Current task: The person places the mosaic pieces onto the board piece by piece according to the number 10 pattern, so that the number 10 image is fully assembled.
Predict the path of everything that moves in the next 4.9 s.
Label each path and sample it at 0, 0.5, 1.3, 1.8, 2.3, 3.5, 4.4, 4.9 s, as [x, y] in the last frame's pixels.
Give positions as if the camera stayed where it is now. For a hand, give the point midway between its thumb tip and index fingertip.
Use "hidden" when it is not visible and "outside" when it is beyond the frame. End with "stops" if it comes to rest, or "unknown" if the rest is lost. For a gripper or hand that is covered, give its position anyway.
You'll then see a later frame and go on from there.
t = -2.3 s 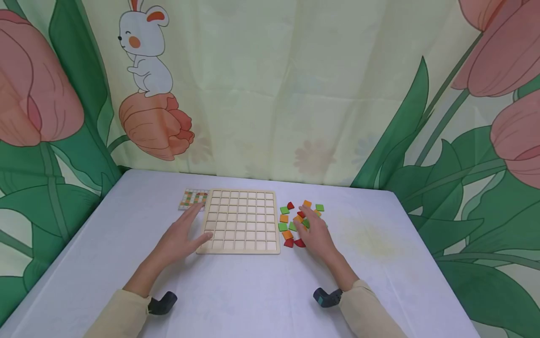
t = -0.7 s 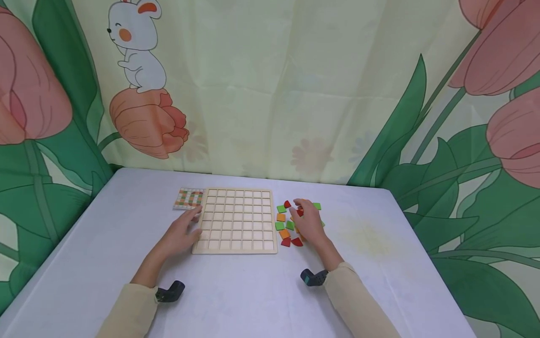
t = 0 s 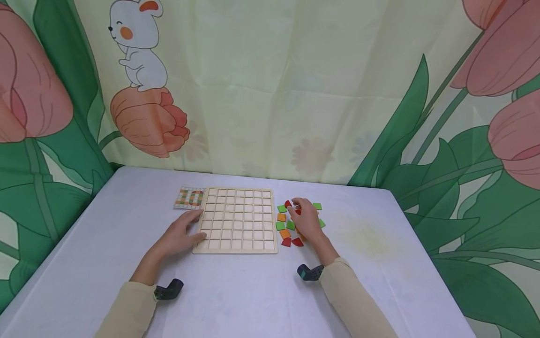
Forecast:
right hand: [292, 205] [291, 206] [290, 205] [290, 204] [288, 204] [283, 218] [283, 217] [279, 214]

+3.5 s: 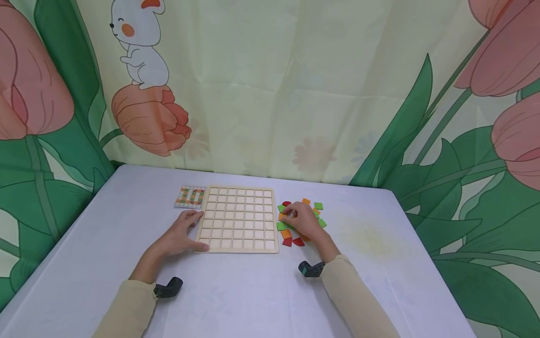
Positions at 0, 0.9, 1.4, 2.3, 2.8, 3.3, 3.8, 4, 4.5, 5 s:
orange square tile: [283, 217] [283, 216] [279, 212] [265, 209] [257, 209] [248, 208] [239, 208] [238, 208] [233, 209] [231, 209]
right hand: [284, 217] [284, 217] [280, 214] [267, 211] [259, 210] [250, 209] [242, 208] [240, 208] [234, 210] [232, 209]

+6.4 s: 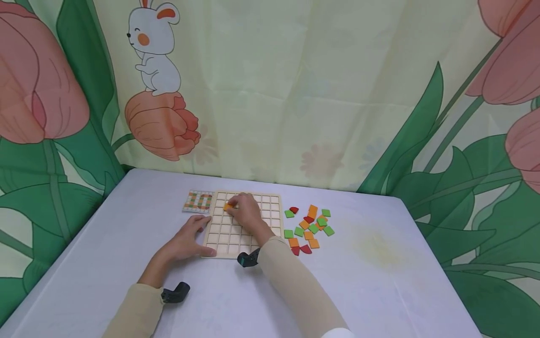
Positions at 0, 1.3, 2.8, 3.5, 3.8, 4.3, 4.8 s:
right hand: [229, 208] [223, 203] [239, 201] [261, 206] [269, 207] [280, 212] [290, 213]

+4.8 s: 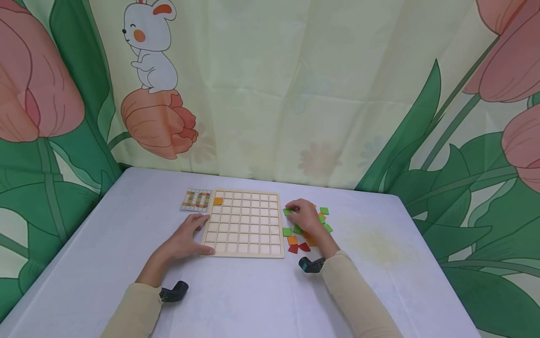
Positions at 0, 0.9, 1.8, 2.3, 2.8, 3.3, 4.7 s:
green square tile: [288, 211] [286, 214] [274, 213] [266, 212] [259, 211] [250, 211] [229, 206]
right hand: [289, 211] [289, 215] [277, 214] [268, 212] [262, 212] [254, 211] [231, 208]

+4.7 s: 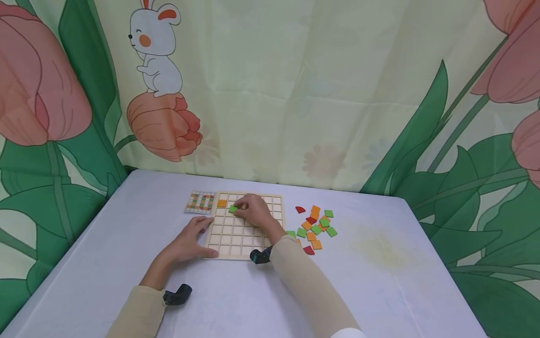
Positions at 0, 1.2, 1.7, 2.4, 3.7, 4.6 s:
right hand: [235, 210] [238, 203] [251, 205] [278, 217] [296, 242] [296, 238]

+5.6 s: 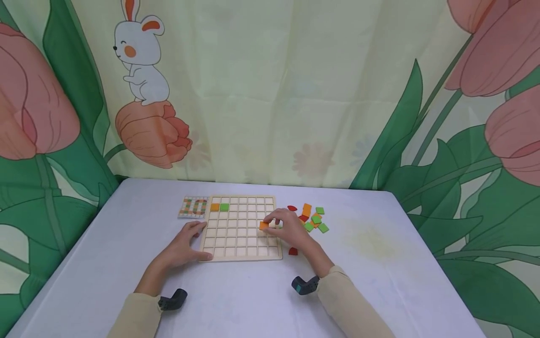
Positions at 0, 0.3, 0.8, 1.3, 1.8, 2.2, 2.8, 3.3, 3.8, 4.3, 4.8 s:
orange square tile: [264, 226] [260, 224] [249, 222] [241, 220] [235, 218] [230, 218] [226, 219] [223, 217] stops
right hand: [265, 226] [260, 225] [249, 223] [242, 221] [235, 220] [230, 218] [227, 220] [227, 218] [226, 216] [232, 217] [247, 217]

